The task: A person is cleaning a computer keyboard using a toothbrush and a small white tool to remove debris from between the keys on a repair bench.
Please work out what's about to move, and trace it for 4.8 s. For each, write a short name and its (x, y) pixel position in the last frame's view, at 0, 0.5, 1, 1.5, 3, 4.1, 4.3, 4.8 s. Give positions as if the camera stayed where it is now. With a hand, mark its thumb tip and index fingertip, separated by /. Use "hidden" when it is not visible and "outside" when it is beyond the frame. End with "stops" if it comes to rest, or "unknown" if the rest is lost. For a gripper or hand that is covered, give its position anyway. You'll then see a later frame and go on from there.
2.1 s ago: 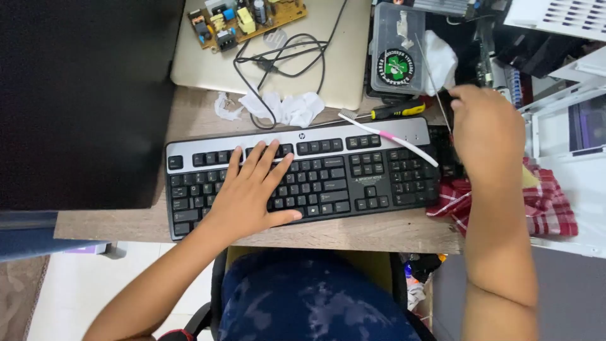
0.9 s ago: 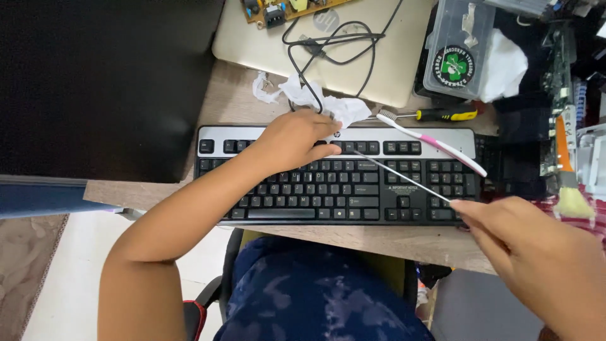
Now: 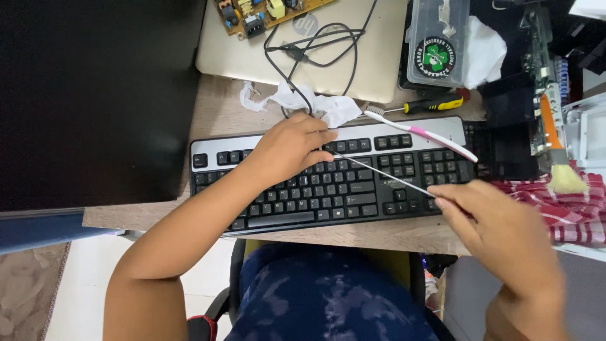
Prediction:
white and pink toothbrush: (419, 132) (419, 132) (419, 132) (419, 134) (360, 180) (355, 187) (353, 180) (356, 180)
long screwdriver with red handle: (412, 186) (399, 197) (467, 143) (448, 109) stops
black keycap: (329, 148) (332, 147) (318, 111) (296, 147) hidden hidden hidden hidden
left hand: (331, 159)/(335, 134) (334, 153)/(333, 143) (315, 117)/(319, 102) (294, 150)/(304, 134) (348, 215)/(351, 198) (343, 213)/(350, 200) (343, 212)/(346, 200) (350, 213)/(350, 200)
right hand: (444, 205)/(433, 192) (422, 214)/(413, 206) (498, 182)/(491, 167) (432, 141)/(432, 135) (386, 205)/(362, 174) (370, 208)/(359, 185) (375, 210)/(355, 175) (375, 205)/(358, 173)

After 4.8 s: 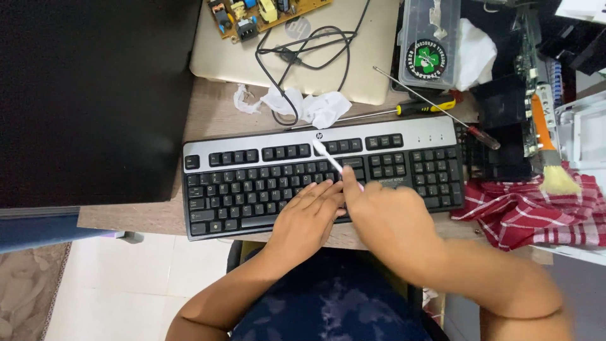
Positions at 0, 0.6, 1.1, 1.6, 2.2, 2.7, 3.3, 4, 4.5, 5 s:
white and pink toothbrush: (347, 176) (353, 176) (351, 176) (353, 169) (351, 171) (349, 171) (351, 172) (348, 173) (373, 178) (353, 176)
left hand: (342, 210)/(341, 197) (342, 208)/(344, 193) (342, 210)/(344, 195) (342, 210)/(345, 195) (331, 211)/(338, 196) (359, 317)/outside (372, 264)/(389, 286) (371, 309)/(392, 323) (347, 239)/(357, 226) (332, 222)/(334, 217)
right hand: (366, 201)/(349, 169) (374, 203)/(355, 172) (374, 200)/(353, 169) (384, 195)/(355, 162) (383, 197)/(355, 168) (379, 200)/(353, 165) (381, 196)/(356, 168) (374, 194)/(353, 167) (392, 203)/(380, 174) (393, 202)/(359, 172)

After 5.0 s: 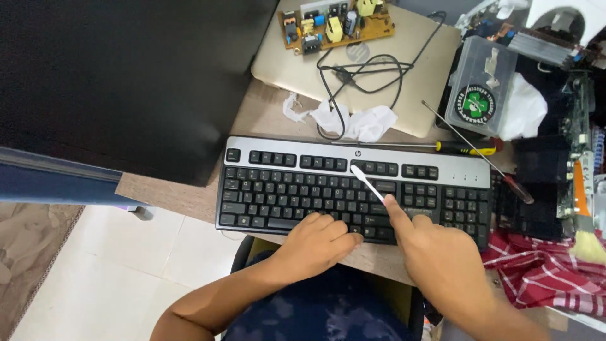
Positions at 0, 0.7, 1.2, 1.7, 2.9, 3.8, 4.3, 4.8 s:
white and pink toothbrush: (386, 203) (392, 177) (383, 197) (386, 209) (390, 201) (454, 164) (412, 192) (428, 179)
black keycap: hidden hidden hidden hidden hidden (353, 200) (386, 148) (383, 138)
left hand: (355, 242)/(357, 238) (358, 240)/(358, 236) (357, 239)/(358, 235) (356, 241)/(358, 237) (356, 241)/(360, 236) (348, 200)/(357, 190) (382, 149)/(397, 136) (382, 145)/(386, 126)
right hand: (418, 237)/(390, 200) (399, 200)/(395, 172) (408, 231)/(387, 194) (414, 243)/(389, 205) (417, 238)/(396, 198) (465, 177)/(448, 151) (421, 211)/(413, 181) (434, 195)/(430, 167)

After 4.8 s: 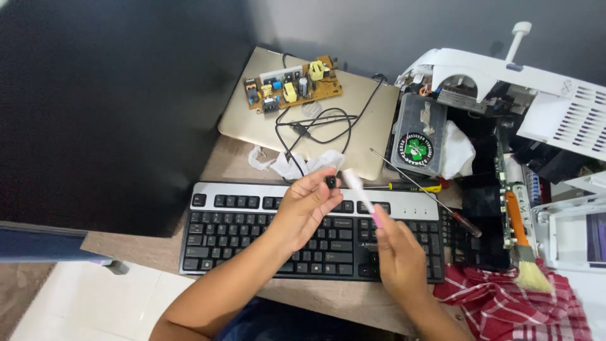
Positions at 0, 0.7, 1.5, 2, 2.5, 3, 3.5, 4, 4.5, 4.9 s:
white and pink toothbrush: (376, 218) (383, 227) (370, 231) (373, 228) (372, 230) (366, 223) (386, 227) (391, 219) (366, 228) (390, 214)
left hand: (329, 188)/(334, 171) (335, 199)/(340, 181) (335, 200)/(341, 183) (334, 199)/(341, 182) (332, 197)/(341, 179) (329, 195)/(333, 177) (324, 191)/(327, 174) (334, 198)/(334, 177) (329, 200)/(322, 172) (333, 194)/(337, 174)
right hand: (381, 232)/(377, 207) (384, 240)/(383, 219) (376, 247)/(372, 225) (379, 241)/(374, 219) (379, 243)/(373, 221) (373, 242)/(367, 221) (391, 241)/(385, 226) (394, 236)/(396, 212) (375, 242)/(368, 225) (395, 230)/(396, 208)

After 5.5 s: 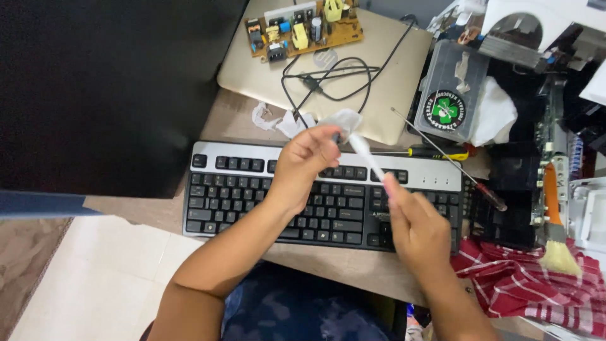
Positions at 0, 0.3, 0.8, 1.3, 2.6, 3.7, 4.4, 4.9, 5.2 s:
white and pink toothbrush: (385, 182) (411, 151) stops
long screwdriver with red handle: (448, 158) (448, 158) (448, 158) (448, 158) (448, 158) (442, 158) (393, 218) (382, 242) (385, 234)
black keycap: (338, 138) (310, 141) (333, 209) (322, 204) hidden (335, 174) hidden hidden hidden
left hand: (336, 145)/(337, 129) (300, 142)/(316, 124) (340, 224)/(334, 198) (313, 213)/(316, 192) (318, 227)/(316, 172) (315, 221)/(323, 171) (336, 178)/(340, 168) stops
right hand: (394, 201)/(388, 177) (415, 189)/(412, 163) (334, 219)/(334, 208) (320, 209)/(316, 199) (324, 186)/(321, 168) (469, 186)/(461, 162) (463, 266)/(408, 217) (401, 273)/(384, 232) (414, 268)/(391, 237)

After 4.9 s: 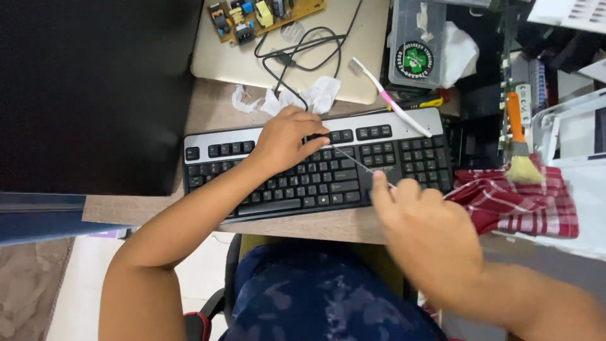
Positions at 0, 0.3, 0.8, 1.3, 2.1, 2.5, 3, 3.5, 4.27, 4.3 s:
white and pink toothbrush: (387, 99) (387, 99) (387, 99) (387, 99) (387, 99) (387, 97) (398, 108) (355, 162) (343, 169) (343, 171)
long screwdriver with red handle: (381, 179) (385, 180) (389, 164) (389, 167) (435, 104) (413, 91) stops
black keycap: (324, 138) (324, 138) (326, 136) (325, 135) (307, 103) (303, 104) (260, 90) (268, 90) stops
left hand: (327, 141)/(327, 132) (326, 139)/(327, 131) (327, 138)/(326, 130) (327, 139)/(329, 128) (300, 103)/(309, 91) (293, 102)/(312, 96) (249, 91)/(265, 82) (261, 92)/(273, 83) stops
right hand: (403, 206)/(381, 174) (414, 207)/(388, 183) (408, 191)/(385, 172) (414, 189)/(392, 172) (455, 136)/(440, 114) (388, 108)/(389, 93) (406, 123)/(397, 103) (373, 194)/(357, 163) (359, 198)/(347, 169) (360, 202)/(347, 171)

